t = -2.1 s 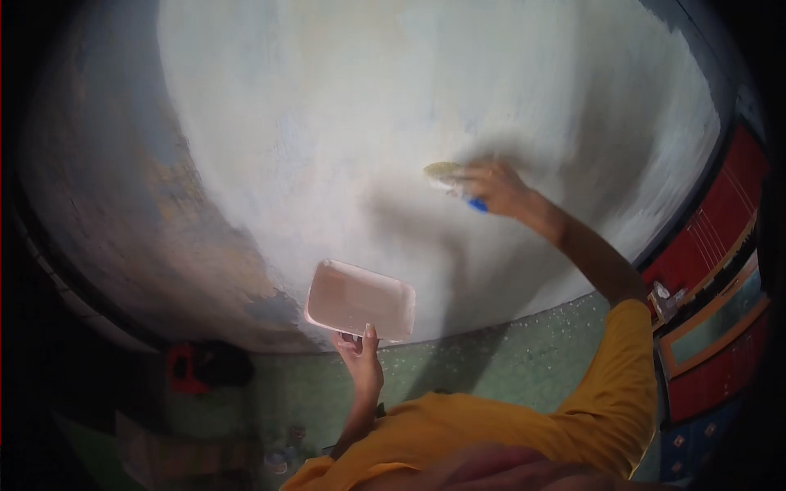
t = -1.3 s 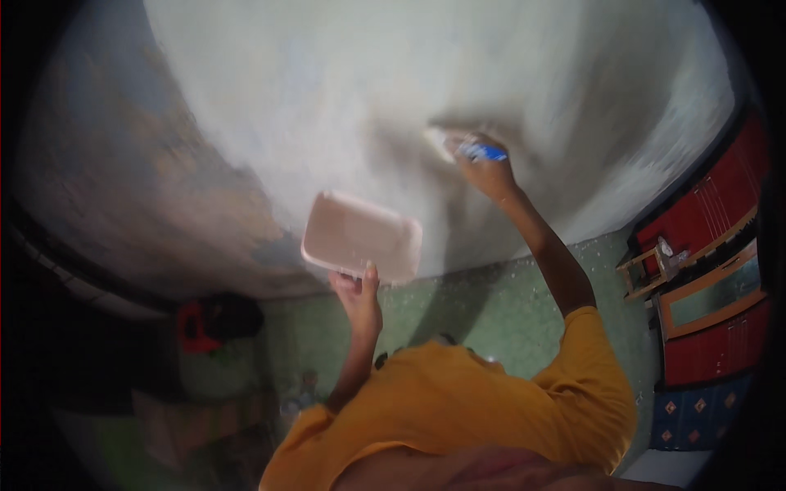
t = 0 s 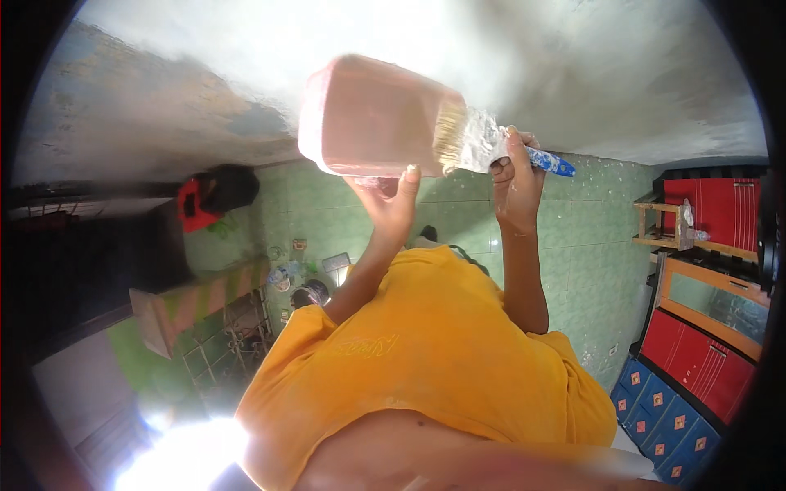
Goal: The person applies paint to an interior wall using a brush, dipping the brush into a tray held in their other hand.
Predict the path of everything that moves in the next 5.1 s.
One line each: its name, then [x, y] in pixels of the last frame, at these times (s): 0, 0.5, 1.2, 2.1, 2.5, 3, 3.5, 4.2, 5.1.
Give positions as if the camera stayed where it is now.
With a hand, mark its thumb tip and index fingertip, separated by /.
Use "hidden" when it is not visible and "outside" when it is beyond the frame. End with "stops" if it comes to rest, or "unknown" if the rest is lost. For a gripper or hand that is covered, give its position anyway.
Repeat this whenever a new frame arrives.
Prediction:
pink plastic paint tray: [381, 118] [367, 117] [328, 100] [343, 107] [344, 106] [339, 106] [339, 107] stops
paintbrush with blue handle: [501, 146] [498, 121] hidden outside hidden hidden outside outside outside
left hand: [412, 166]/[343, 139] [377, 153]/[336, 137] [345, 135]/[312, 121] [355, 139]/[327, 126] [357, 138]/[329, 124] [350, 137]/[324, 126] [351, 135]/[324, 123] [349, 138]/[326, 128] [343, 142]/[320, 130]
right hand: [508, 133]/[505, 133] [511, 111]/[505, 105] unknown

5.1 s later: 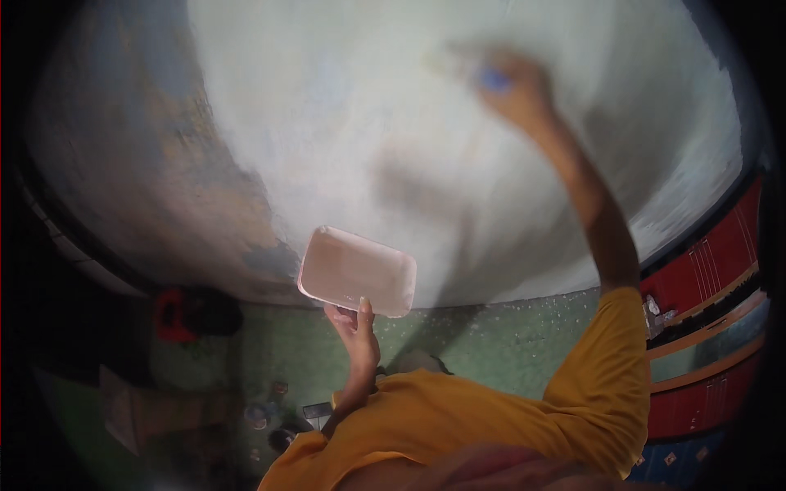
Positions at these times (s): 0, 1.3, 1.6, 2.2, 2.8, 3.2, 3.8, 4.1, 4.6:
pink plastic paint tray: [357, 271] [390, 295] [412, 301] [436, 331] [430, 309] [413, 316] [401, 313] [394, 311] [389, 308]
paintbrush with blue handle: [470, 69] [458, 302] [494, 305] [507, 328] [508, 307] [591, 214] outside [576, 21] [554, 22]
left hand: [364, 300]/[337, 285] [421, 331]/[379, 307] [442, 335]/[393, 316] [471, 353]/[465, 343] [458, 338]/[406, 325] [432, 351]/[387, 339] [421, 344]/[375, 331] [415, 341]/[372, 328] [407, 335]/[369, 324]
right hand: [474, 75]/[461, 53] [444, 295]/[449, 289] [501, 295]/[496, 290] [492, 318]/[496, 313] [517, 300]/[510, 294] [595, 210]/[594, 192] outside [582, 24]/[566, 2] [565, 28]/[555, 8]

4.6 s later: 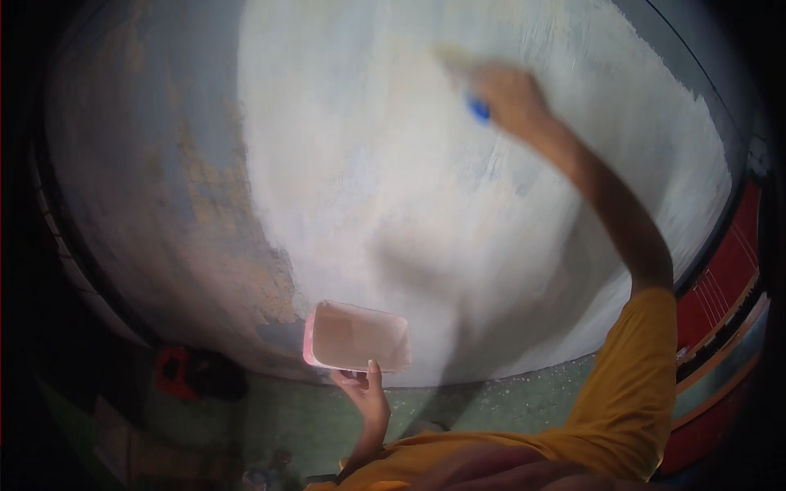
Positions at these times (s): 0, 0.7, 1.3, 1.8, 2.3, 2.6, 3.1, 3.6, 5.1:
paintbrush with blue handle: [465, 83] [488, 86] [514, 21] [497, 40] [480, 60] [495, 40] [453, 143] [416, 227] hidden
right hand: [474, 86]/[466, 72] [487, 88]/[480, 67] [501, 19]/[506, 3] outside [468, 67]/[469, 51] [477, 37]/[476, 18] [466, 40]/[476, 36] [425, 213]/[411, 202] [448, 9]/[462, 0]

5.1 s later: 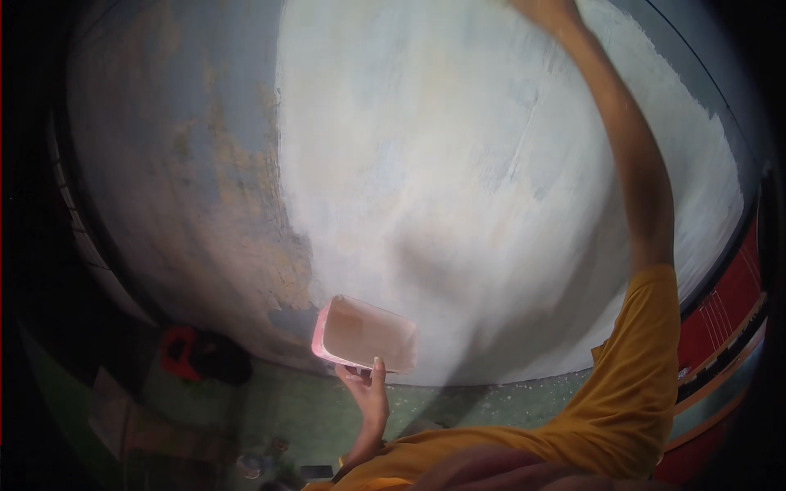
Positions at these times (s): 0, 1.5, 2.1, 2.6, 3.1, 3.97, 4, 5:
pink plastic paint tray: [365, 335] [369, 340] [364, 337] [353, 334] [381, 324] [369, 315] [368, 312] [341, 293]
paintbrush with blue handle: hidden hidden [443, 234] [435, 343] [472, 326] [472, 334] [473, 334] [554, 31]
left hand: [379, 360]/[346, 347] [378, 364]/[351, 352] [372, 361]/[346, 351] [379, 363]/[331, 347] [433, 373]/[377, 337] [416, 367]/[355, 326] [413, 365]/[349, 326] [355, 328]/[318, 305]
right hand: outside outside [443, 241]/[435, 222] [421, 333]/[424, 328] [452, 315]/[456, 311] [457, 322]/[456, 324] [467, 321]/[465, 321] [537, 29]/[541, 10]

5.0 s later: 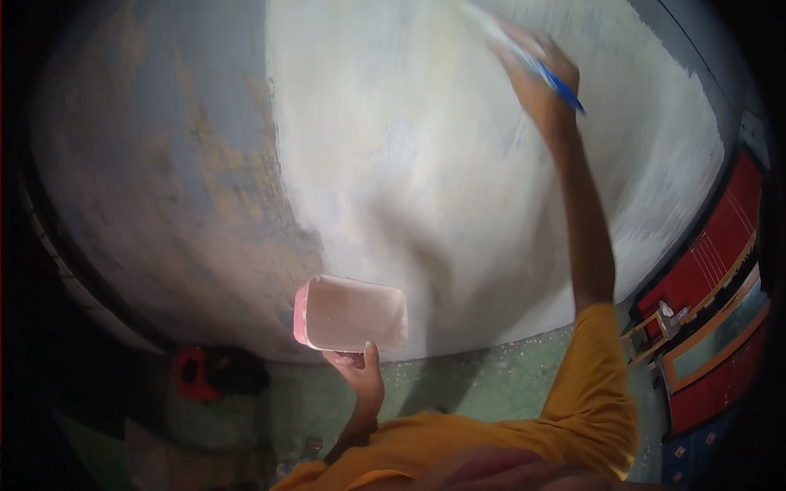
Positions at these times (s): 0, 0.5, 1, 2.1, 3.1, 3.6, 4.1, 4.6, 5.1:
paintbrush with blue handle: [519, 52] [422, 157] [442, 33] [431, 43] [449, 8] outside [410, 175] [408, 63] [391, 139]
right hand: [502, 51]/[505, 29] [433, 149]/[416, 130] [456, 37]/[451, 22] [424, 49]/[430, 37] outside [447, 4]/outside [425, 158]/[400, 148] [418, 68]/[401, 47] outside

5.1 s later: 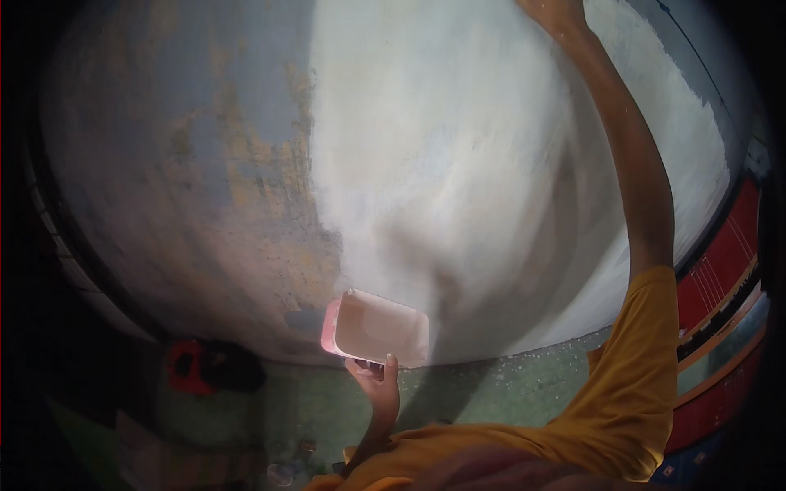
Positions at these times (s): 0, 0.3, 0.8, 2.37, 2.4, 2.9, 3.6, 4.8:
pink plastic paint tray: [376, 329] [370, 328] [372, 331] [384, 324] [391, 332] [444, 369] [421, 366] [328, 336]
paintbrush with blue handle: [458, 123] [440, 167] hidden [492, 332] [494, 339] [501, 363] [497, 354] [502, 162]
left hand: [393, 356]/[356, 341] [386, 356]/[351, 342] [389, 357]/[351, 342] [412, 361]/[361, 347] [419, 366]/[367, 352] [477, 395]/[448, 377] [456, 390]/[398, 383] [335, 362]/[309, 344]
right hand: outside [457, 158]/[435, 136] outside [482, 328]/[484, 313] [483, 333]/[485, 319] [488, 360]/[490, 352] [480, 347]/[481, 342] [487, 161]/[496, 128]

